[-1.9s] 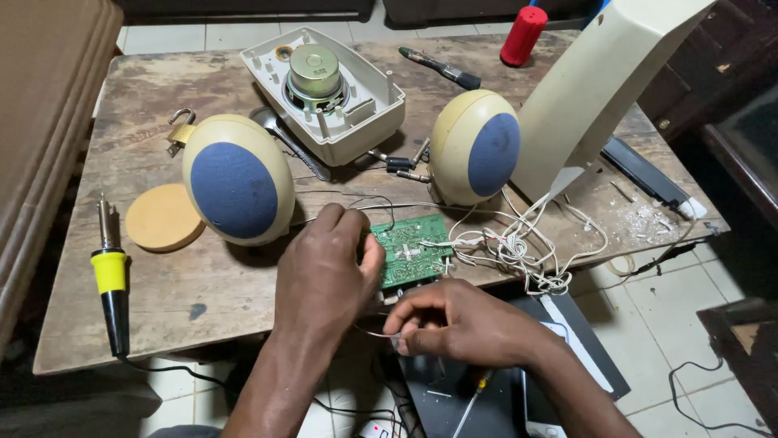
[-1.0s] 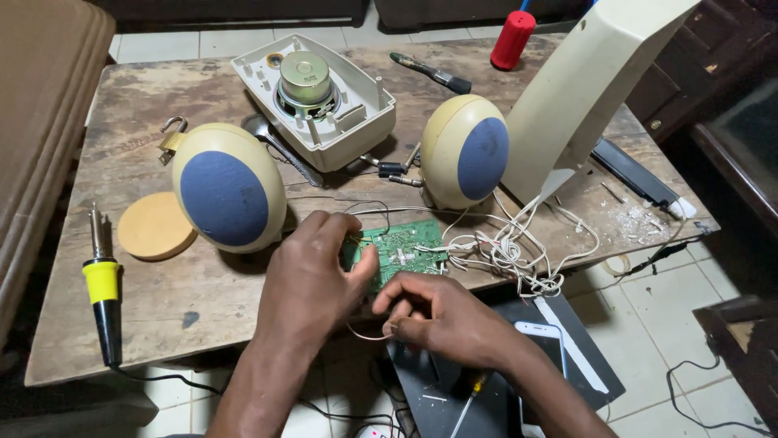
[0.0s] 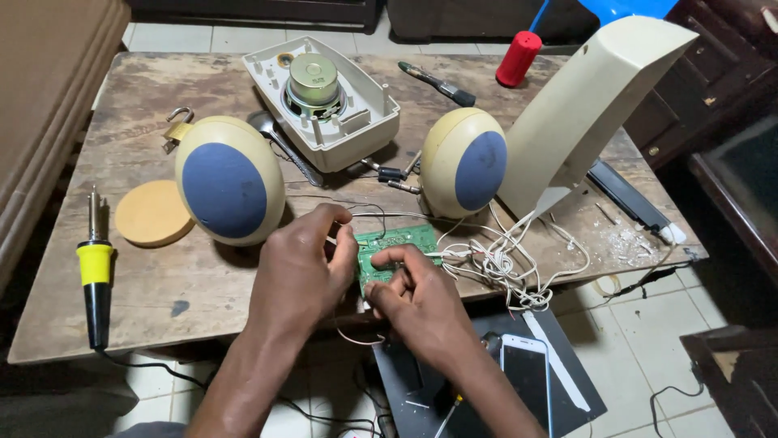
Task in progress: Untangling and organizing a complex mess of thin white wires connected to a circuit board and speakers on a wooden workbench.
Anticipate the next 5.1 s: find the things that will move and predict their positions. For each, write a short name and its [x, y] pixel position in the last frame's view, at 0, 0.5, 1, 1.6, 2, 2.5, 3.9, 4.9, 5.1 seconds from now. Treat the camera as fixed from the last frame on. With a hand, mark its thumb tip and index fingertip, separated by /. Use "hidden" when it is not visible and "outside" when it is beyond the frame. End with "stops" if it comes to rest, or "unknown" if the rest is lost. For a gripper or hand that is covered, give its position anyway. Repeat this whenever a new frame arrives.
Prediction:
left hand: [346, 230]/[349, 219] [349, 236]/[337, 243] [352, 228]/[339, 243] [352, 231]/[348, 234] [342, 235]/[354, 228] [345, 233]/[344, 237] [350, 227]/[345, 231] [329, 222]/[339, 213] [344, 226]/[339, 222]

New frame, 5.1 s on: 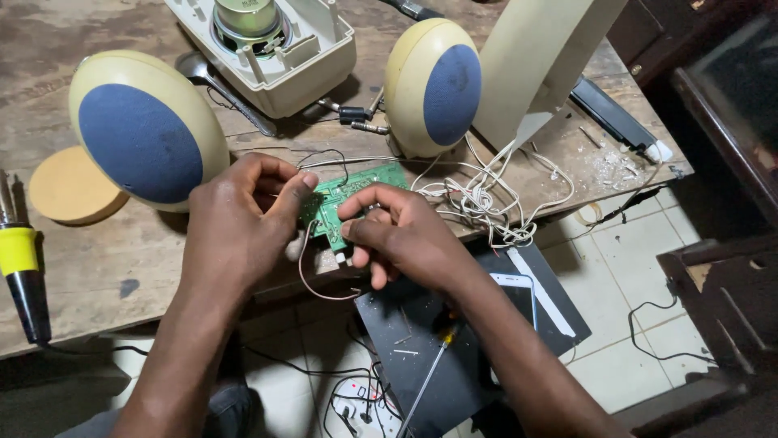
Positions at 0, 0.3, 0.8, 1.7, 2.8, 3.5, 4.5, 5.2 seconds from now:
left hand: [305, 177]/[299, 174] [299, 192]/[310, 179] [297, 183]/[311, 175] [294, 181]/[298, 176] [290, 184]/[292, 187] [282, 177]/[293, 187] [286, 178]/[298, 185] [297, 186]/[303, 174]

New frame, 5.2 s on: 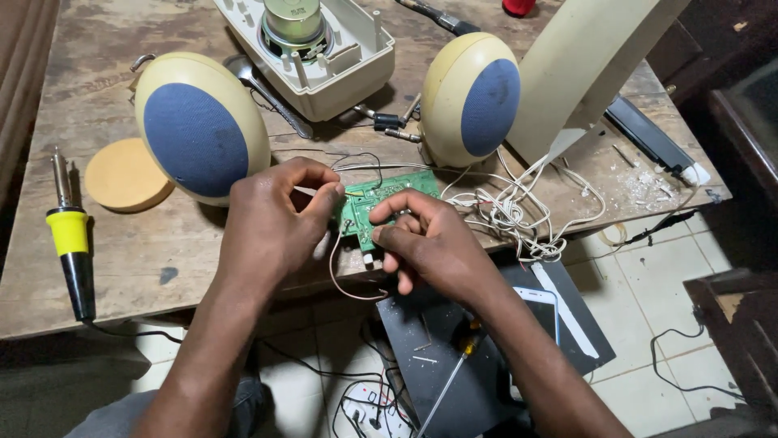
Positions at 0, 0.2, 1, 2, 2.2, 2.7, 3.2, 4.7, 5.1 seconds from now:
long black laptop battery with white tape: [650, 139] [650, 139] [650, 139] [650, 139] [650, 139] [650, 139] [650, 139] [633, 144] [697, 99]
green circuit board: [385, 209] [386, 209] [383, 209] [400, 204] [404, 204] [402, 207] [404, 199] [393, 200] [395, 201]
loose thin white wire: hidden hidden hidden hidden hidden hidden [626, 160] [634, 197] [707, 184]
left hand: [332, 188]/[338, 177] [330, 185]/[337, 175] [329, 181]/[344, 170] [328, 181]/[333, 185] [327, 176]/[330, 182] [329, 174]/[325, 193] [329, 174]/[326, 196] [338, 174]/[335, 194] [339, 175]/[335, 193]
right hand: [378, 233]/[370, 216] [378, 233]/[370, 216] [377, 236]/[372, 218] [380, 234]/[371, 218] [382, 234]/[371, 217] [563, 161]/[553, 166] [622, 172]/[625, 149] [637, 172]/[665, 169] [737, 127]/[694, 152]

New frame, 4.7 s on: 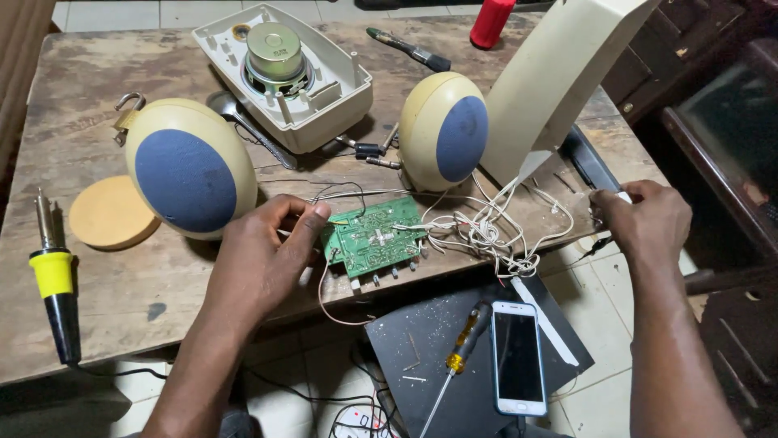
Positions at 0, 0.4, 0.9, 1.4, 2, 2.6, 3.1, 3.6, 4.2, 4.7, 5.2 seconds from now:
long black laptop battery with white tape: [592, 167] [641, 128] [592, 81] [306, 170] [262, 186] [261, 197] [254, 204] stops
green circuit board: [374, 237] [376, 238] [359, 239] stops
loose thin white wire: [598, 213] [659, 201] [600, 220] [517, 234] [417, 251] [453, 231] [352, 248] [400, 201] [398, 203] [368, 320] [413, 234]
left hand: [322, 207]/[319, 225] [323, 208]/[320, 224] [324, 212]/[303, 217] [315, 180]/[326, 190] [273, 211]/[273, 212] [289, 235]/[261, 238] [275, 220]/[273, 193] [301, 218]/[306, 214] [295, 217]/[311, 214] [349, 318]/[367, 290] [283, 303]/[299, 309]
right hand: [599, 191]/[623, 187] [679, 151]/[646, 172] [646, 166]/[610, 160] [369, 215]/[370, 247] [412, 277]/[401, 277] [481, 240]/[478, 255] [389, 258]/[394, 259] [493, 211]/[491, 218] [476, 224]/[468, 239] [384, 304]/[397, 311] [543, 226]/[525, 228]

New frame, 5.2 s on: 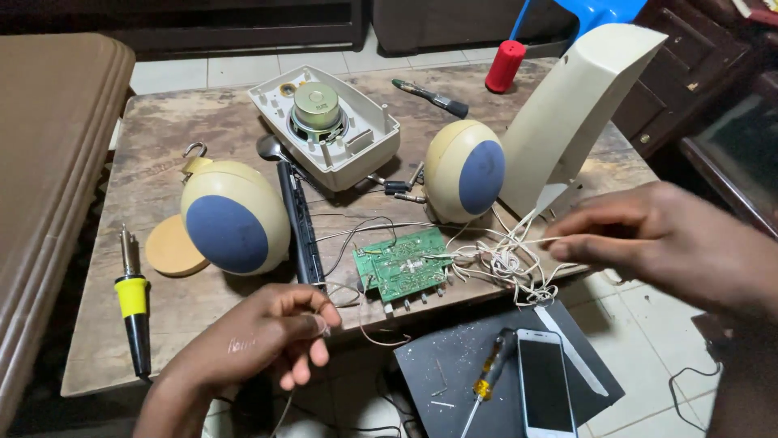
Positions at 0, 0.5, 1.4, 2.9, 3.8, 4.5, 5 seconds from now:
loose thin white wire: [438, 262] [403, 319] [416, 307] [402, 300] [390, 329] [421, 302] [436, 287]
left hand: [323, 324]/[336, 329] [400, 320]/[412, 344] [405, 313]/[413, 322] [400, 290]/[402, 280] [396, 285]/[392, 283] [418, 294]/[425, 302] [429, 284]/[434, 276]
right hand: [555, 254]/[540, 256] [406, 306]/[400, 309] [429, 252]/[422, 275] [418, 283]/[414, 287] [410, 287]/[402, 279] [424, 270]/[425, 274] [426, 269]/[427, 263]

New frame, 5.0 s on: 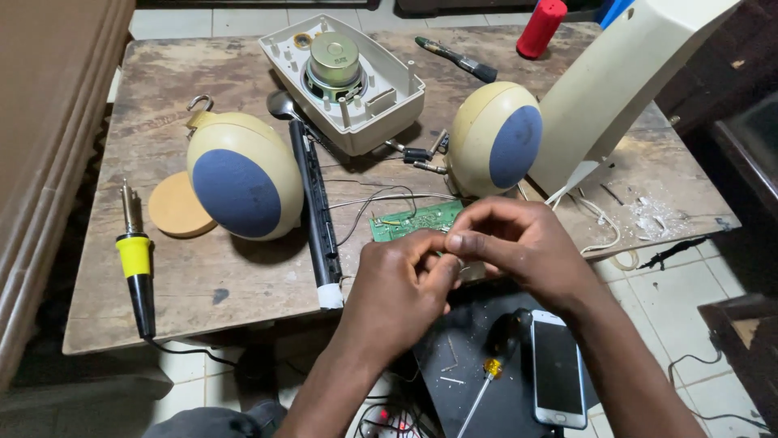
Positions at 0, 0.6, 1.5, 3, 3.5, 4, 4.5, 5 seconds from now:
green circuit board: [416, 225] [416, 225] [416, 225] [469, 238] [512, 243] stops
tangled bundle of white wires: [571, 213] [571, 213] [540, 236] [542, 235] [548, 244] [548, 242] [553, 246] [526, 237]
loose thin white wire: [459, 262] [541, 304] [563, 301] [546, 367] stops
left hand: [453, 259]/[459, 250] [326, 179]/[328, 164] [502, 251]/[503, 207] [479, 281]/[479, 201] [482, 209]/[486, 218] [428, 170]/[444, 193] [444, 180]/[453, 201] [473, 230]/[463, 211]
right hand: [451, 242]/[450, 236] [554, 194]/[562, 196] [563, 172]/[563, 194] [575, 214]/[560, 240] [546, 232]/[558, 250] [547, 235]/[555, 249] [555, 269]/[563, 275] [515, 255]/[537, 254]

